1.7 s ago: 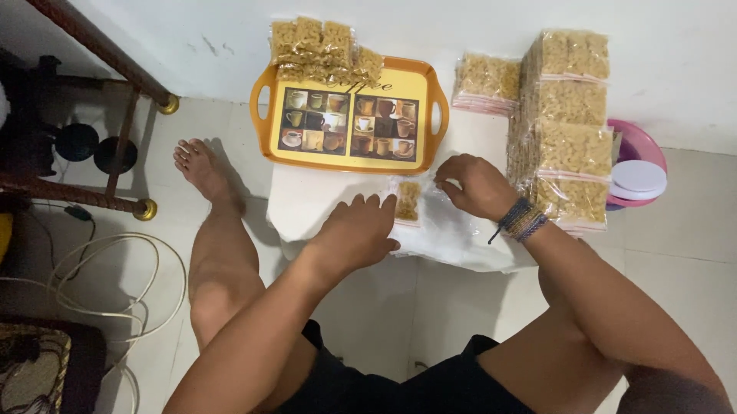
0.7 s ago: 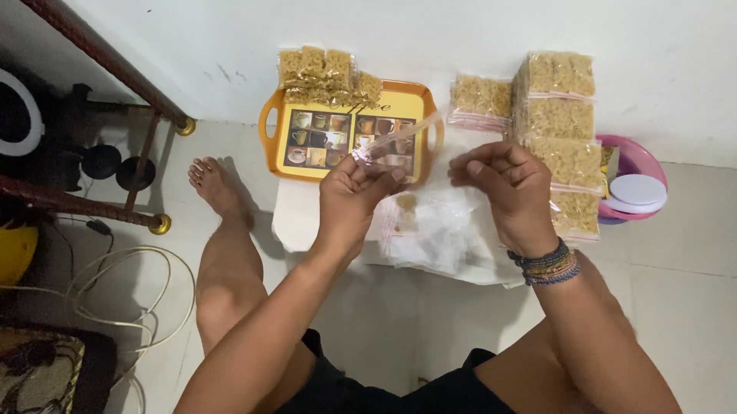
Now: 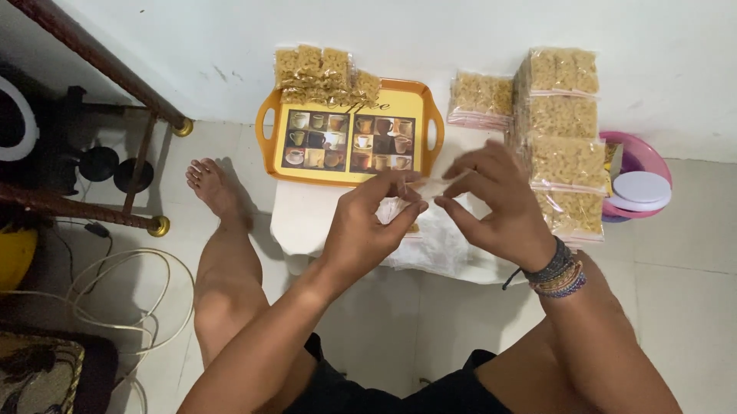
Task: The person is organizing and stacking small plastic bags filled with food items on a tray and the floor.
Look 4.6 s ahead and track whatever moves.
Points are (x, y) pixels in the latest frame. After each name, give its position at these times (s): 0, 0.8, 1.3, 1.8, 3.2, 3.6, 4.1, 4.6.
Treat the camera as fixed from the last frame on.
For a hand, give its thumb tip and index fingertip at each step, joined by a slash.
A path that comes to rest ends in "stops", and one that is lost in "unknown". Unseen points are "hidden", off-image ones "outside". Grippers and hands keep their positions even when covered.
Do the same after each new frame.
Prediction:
large clear zip bag: (412, 195) (331, 93) (321, 110) (341, 114) (390, 142) (400, 153) (403, 163) (415, 172)
small packet of macaroni: (364, 87) (364, 87) hidden hidden (486, 151) (480, 158) (469, 171) (445, 183)
left hand: (423, 207)/(417, 177) (288, 137)/(287, 123) (251, 132)/(259, 119) (289, 152)/(282, 129) (370, 162)/(366, 145) (373, 165)/(373, 150) (376, 173)/(379, 156) (377, 177)/(378, 162)
right hand: (442, 200)/(450, 195) (392, 94)/(398, 97) (348, 125)/(348, 96) (406, 140)/(395, 120) (483, 146)/(488, 138) (466, 156)/(479, 146) (465, 162)/(480, 144) (455, 175)/(449, 161)

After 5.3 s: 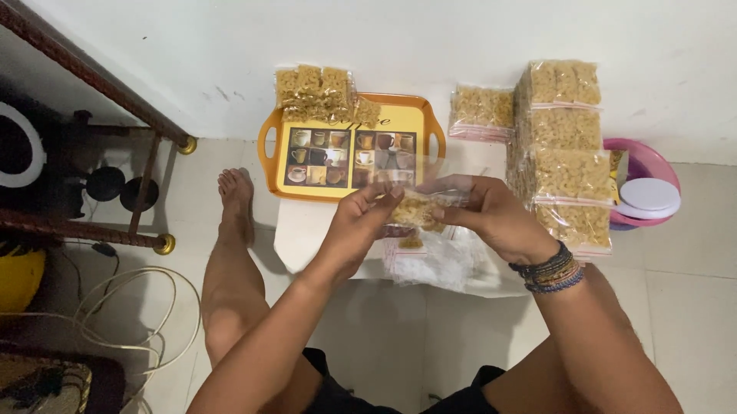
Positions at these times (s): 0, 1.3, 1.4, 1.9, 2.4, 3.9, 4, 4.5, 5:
large clear zip bag: (424, 195) (402, 182) (388, 150) (334, 98) (329, 104) (387, 158) (391, 161) (398, 170) (400, 173)
small packet of macaroni: (416, 212) (400, 200) (379, 172) (312, 160) (313, 160) (379, 185) (382, 189) (384, 205) (383, 207)
small packet of macaroni: (365, 112) (365, 112) (365, 112) hidden hidden (459, 190) stops
left hand: (398, 193)/(403, 190) (403, 206)/(397, 194) (367, 181)/(365, 176) (285, 154)/(296, 146) (278, 145)/(304, 128) (370, 178)/(383, 165) (370, 183)/(383, 170) (384, 198)/(385, 177) (384, 191)/(387, 175)
right hand: (431, 216)/(424, 191) (454, 182)/(446, 165) (466, 156)/(461, 143) (370, 128)/(369, 105) (368, 137)/(370, 127) (462, 189)/(454, 163) (458, 196)/(451, 161) (451, 198)/(455, 178) (465, 183)/(460, 182)

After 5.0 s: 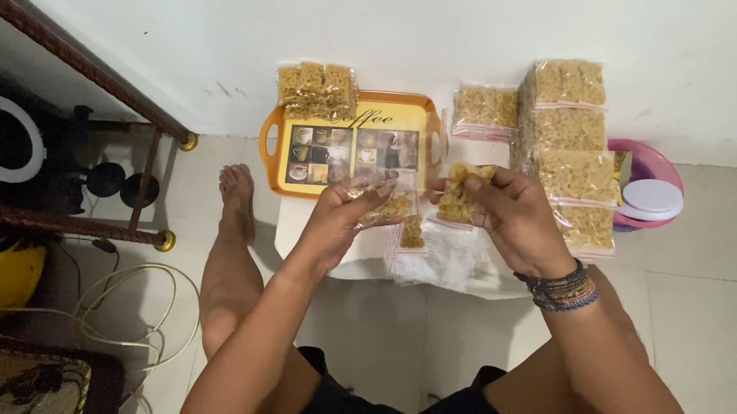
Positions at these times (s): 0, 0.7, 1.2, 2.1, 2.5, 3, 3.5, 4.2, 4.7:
large clear zip bag: (403, 173) (404, 180) (406, 180) (413, 190) (413, 194) (416, 205) (418, 207) (419, 204) (419, 200)
small packet of macaroni: (386, 207) (385, 211) (386, 212) (395, 223) (395, 225) (399, 229) stops
small packet of macaroni: (463, 194) (473, 186) (481, 179) (456, 193) (441, 197) (427, 207) (409, 212) (400, 200) (398, 197)
left hand: (387, 190)/(390, 174) (389, 194)/(392, 179) (388, 194)/(390, 178) (394, 194)/(403, 192) (387, 188)/(405, 202) (394, 189)/(410, 207) (377, 164)/(393, 186) (401, 205)/(409, 205) (402, 205)/(408, 200)
right hand: (469, 184)/(464, 183) (467, 196)/(478, 168) (478, 180)/(491, 156) (473, 195)/(470, 170) (469, 198)/(458, 172) (466, 202)/(445, 181) (476, 182)/(431, 196) (464, 201)/(437, 187) (461, 219)/(441, 193)

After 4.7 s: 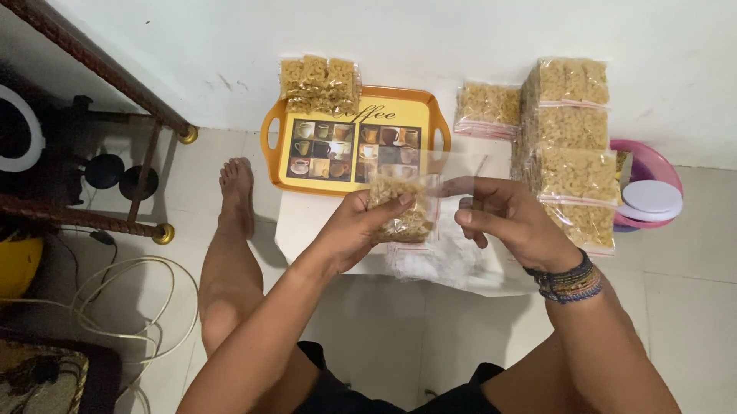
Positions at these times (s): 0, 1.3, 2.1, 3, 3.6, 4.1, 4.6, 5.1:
large clear zip bag: (423, 198) (416, 193) (318, 111) (260, 117) (315, 134) (380, 162) (389, 176) (392, 177)
small packet of macaroni: (404, 224) (398, 220) (317, 168) (280, 168) (327, 177) (374, 196) (385, 210) (388, 214)
small packet of macaroni: (403, 194) (394, 190) (288, 141) (241, 145) (291, 155) (350, 173) (366, 186) (371, 186)
small packet of macaroni: (341, 79) (341, 79) (341, 79) (408, 115) (459, 143) (483, 190) (477, 189) (475, 183)
left hand: (406, 202)/(412, 198) (405, 201)/(401, 190) (300, 147)/(293, 133) (266, 148)/(256, 134) (319, 165)/(303, 143) (374, 186)/(360, 169) (392, 201)/(380, 181) (392, 202)/(380, 183)
right hand: (465, 218)/(446, 191) (452, 228)/(432, 199) (387, 146)/(387, 122) (343, 99)/(356, 85) (460, 159)/(463, 140) (485, 179)/(484, 169) (484, 175)/(482, 159) (474, 187)/(476, 164)

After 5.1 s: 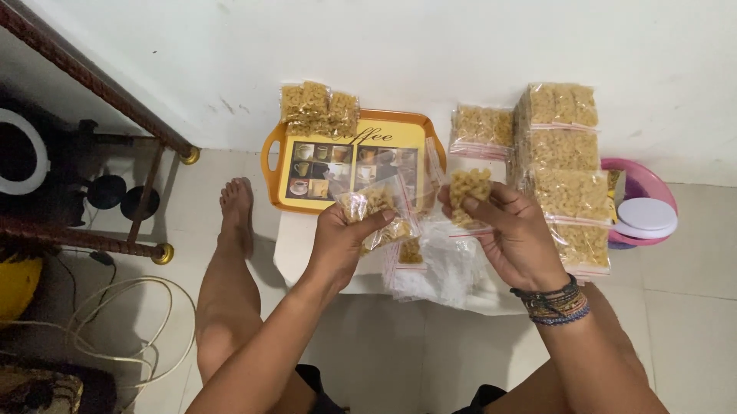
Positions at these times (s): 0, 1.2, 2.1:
large clear zip bag: (389, 195) (412, 214) (413, 230)
small packet of macaroni: (386, 231) (395, 244) (402, 256)
small packet of macaroni: (368, 204) (391, 215) (394, 225)
small packet of macaroni: (470, 200) (454, 210) (426, 221)
left hand: (389, 220)/(377, 201) (393, 227)/(391, 215) (413, 237)/(411, 222)
right hand: (469, 205)/(470, 183) (473, 216)/(460, 190) (450, 225)/(443, 206)

